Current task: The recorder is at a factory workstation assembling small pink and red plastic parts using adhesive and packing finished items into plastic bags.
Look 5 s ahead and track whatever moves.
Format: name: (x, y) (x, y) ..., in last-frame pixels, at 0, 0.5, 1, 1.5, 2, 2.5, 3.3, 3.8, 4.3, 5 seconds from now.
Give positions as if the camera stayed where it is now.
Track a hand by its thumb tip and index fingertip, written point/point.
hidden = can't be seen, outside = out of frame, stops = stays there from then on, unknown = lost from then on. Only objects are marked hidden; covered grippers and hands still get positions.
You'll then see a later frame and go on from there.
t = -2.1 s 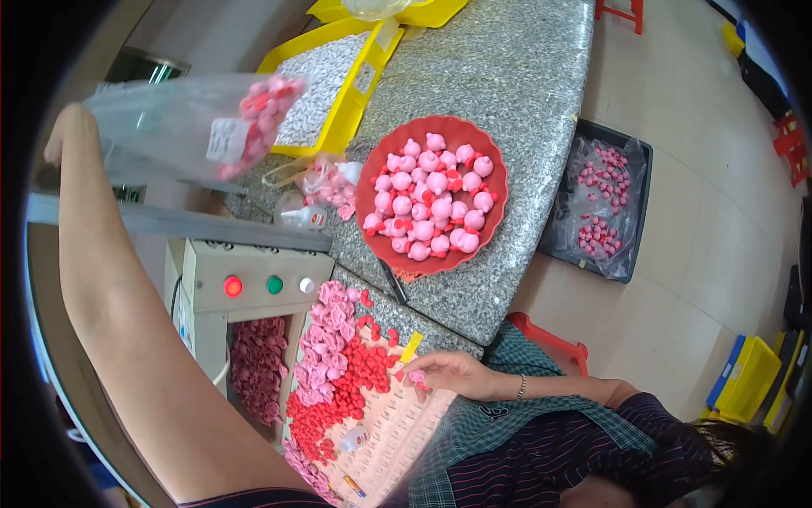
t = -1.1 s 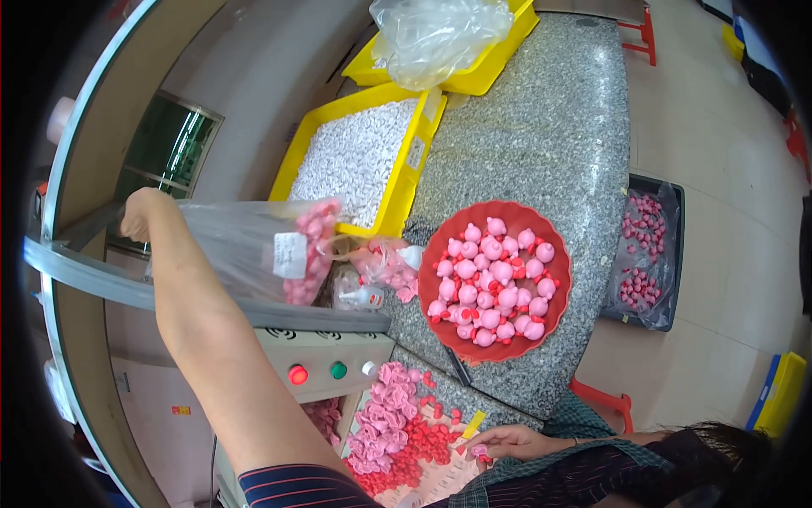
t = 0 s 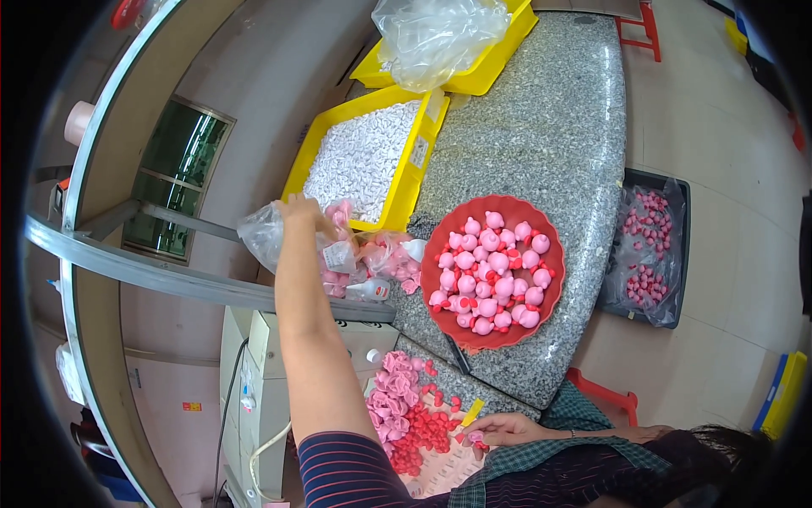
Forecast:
clear plastic bag of pink toys: (325, 251) (327, 259) (293, 272) (302, 259) (272, 260) (272, 260) (272, 260) hidden hidden hidden
pink toy half with red feet: (477, 438) (476, 440) (481, 445) (484, 442) (486, 434) (486, 424) (485, 408) (491, 398) (480, 416) (493, 391)
left hand: (331, 229)/(310, 205) (305, 230)/(298, 223) (337, 240)/(330, 236) (353, 232)/(340, 230) (351, 200)/(348, 193) (537, 496)/(524, 464) outside/(379, 505) outside outside outside
right hand: (483, 439)/(462, 432) (485, 441)/(463, 433) (488, 446)/(467, 436) (492, 443)/(472, 435) (490, 431)/(474, 427) (500, 400)/(486, 388) (492, 405)/(474, 391) (493, 402)/(473, 382) (483, 417)/(462, 403) (493, 393)/(478, 376)

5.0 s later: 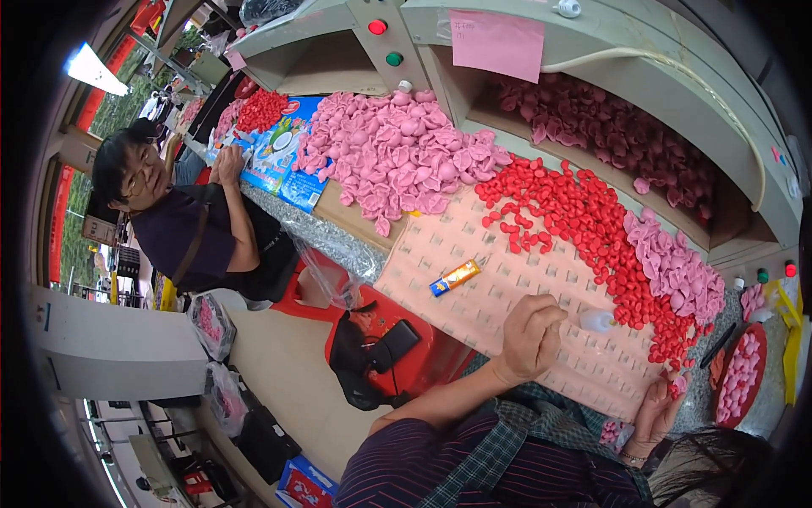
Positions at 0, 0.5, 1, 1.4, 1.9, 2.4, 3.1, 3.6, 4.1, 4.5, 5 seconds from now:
white glue bottle with yellow tip: (596, 320) (596, 320) (596, 320) (596, 320) (596, 320) (596, 320) (593, 319) (591, 332) (588, 340) (582, 359) (582, 354)
pink toy half with red feet: (678, 386) (656, 385) (660, 378) (657, 377) (652, 382) (614, 367) (620, 353) (625, 352) (617, 347) (612, 353) (608, 354)
left hand: (553, 320)/(560, 314) (547, 305)/(556, 301) (549, 305)/(555, 301) (544, 298)/(550, 294) (540, 295)/(539, 288) (557, 334)/(556, 301) (591, 332)/(587, 300) (582, 339)/(586, 308) (575, 332)/(592, 322) (584, 354)/(574, 329) (583, 349)/(576, 323)
right hand: (684, 392)/(687, 369) (667, 391)/(668, 365) (666, 392)/(669, 362) (665, 390)/(669, 362) (661, 392)/(664, 363) (625, 377)/(617, 347) (628, 365)/(626, 335) (635, 362)/(628, 332) (626, 355)/(619, 330) (623, 361)/(615, 333) (618, 363)/(611, 333)

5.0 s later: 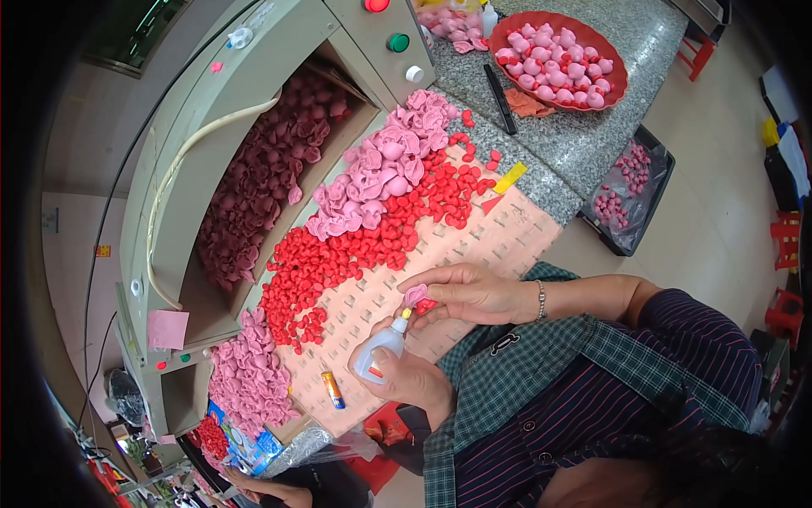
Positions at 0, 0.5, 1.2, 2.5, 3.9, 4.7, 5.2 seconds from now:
left hand: (371, 353)/(367, 333) (372, 349)/(369, 331) (373, 344)/(370, 335) (366, 343)/(366, 336) (369, 349)/(363, 344) (372, 350)/(366, 347) (375, 353)/(368, 350)
right hand: (429, 290)/(400, 287) (431, 291)/(401, 289) (434, 291)/(404, 293) (434, 291)/(411, 303) stops

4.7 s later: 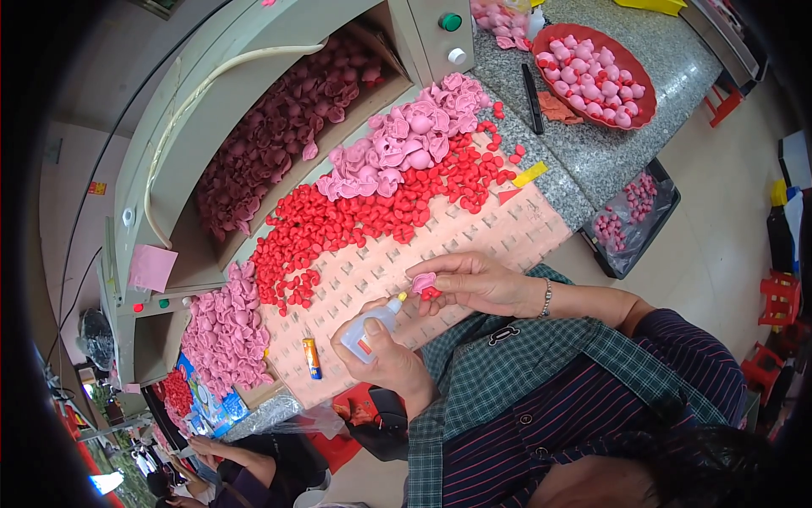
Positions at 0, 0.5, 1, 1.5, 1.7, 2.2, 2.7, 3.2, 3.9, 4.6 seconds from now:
white glue bottle with yellow tip: (370, 330) (371, 332) (375, 334) (378, 333) (379, 333) (379, 333) (381, 334) (384, 332) (388, 328) (387, 326)
pink toy half with red feet: (425, 284) (426, 284) (426, 279) (427, 276) (427, 277) (428, 274) (429, 272) (432, 260) stops
left hand: (367, 319)/(359, 316) (370, 322)/(361, 320) (376, 320)/(363, 321) (382, 320)/(367, 320) (382, 320)/(366, 320) (384, 319)/(368, 321) (386, 320)/(367, 322) (385, 324)/(369, 320) (389, 320)/(374, 318) (390, 315)/(373, 315)
right hand: (439, 280)/(409, 273) (439, 281)/(410, 273) (439, 273)/(409, 268) (442, 270)/(411, 264) (442, 271)/(412, 265) (443, 268)/(413, 262) (443, 267)/(414, 260) (448, 257)/(416, 247) stops

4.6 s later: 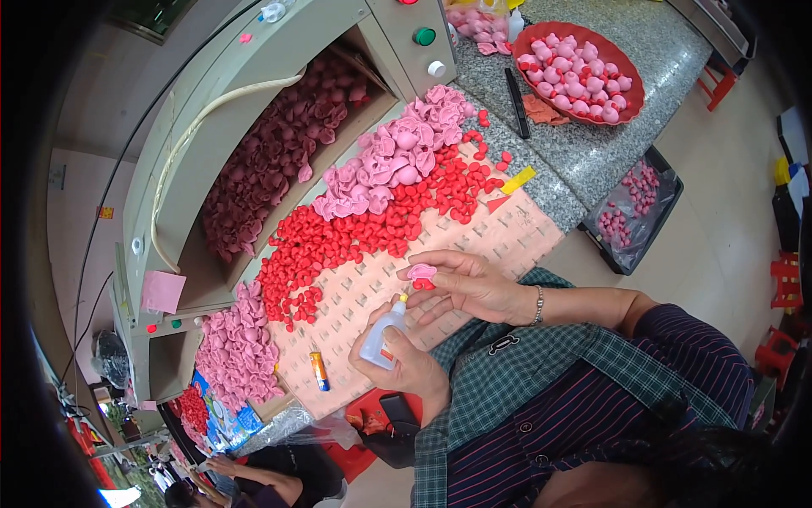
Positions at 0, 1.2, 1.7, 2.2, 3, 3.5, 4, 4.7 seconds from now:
left hand: (385, 328)/(370, 328) (374, 340)/(370, 326) (381, 329)/(377, 315) unknown

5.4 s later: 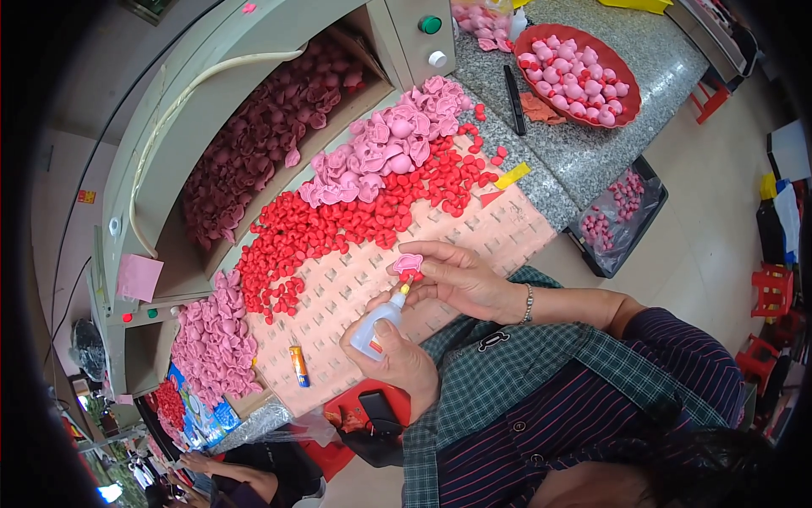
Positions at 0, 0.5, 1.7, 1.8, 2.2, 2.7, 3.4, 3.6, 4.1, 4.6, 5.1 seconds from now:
white glue bottle with yellow tip: (377, 326) (377, 328) (377, 330) (378, 330) (377, 331) (354, 310) (365, 289) stops
pink toy half with red feet: (409, 267) (408, 265) (412, 255) (412, 255) (414, 255) (415, 262) (411, 271) (413, 268) (426, 280) (447, 268) (436, 268)
left hand: (378, 321)/(367, 315) (377, 321)/(366, 316) (380, 321)/(366, 316) (381, 321)/(366, 316) (376, 324)/(366, 315) (349, 315)/(348, 294) (381, 281)/(356, 281) (390, 282)/(356, 277) (336, 333)/(319, 333) (252, 362)/(245, 367) (256, 339)/(251, 344)
right hand: (427, 265)/(400, 248) (426, 265)/(399, 248) (432, 255)/(405, 235) (431, 256)/(406, 235) (433, 254)/(407, 233) (435, 260)/(405, 243) (430, 266)/(398, 255) (430, 262)/(400, 253) (441, 272)/(412, 266) (460, 261)/(432, 253) (452, 259)/(424, 253)

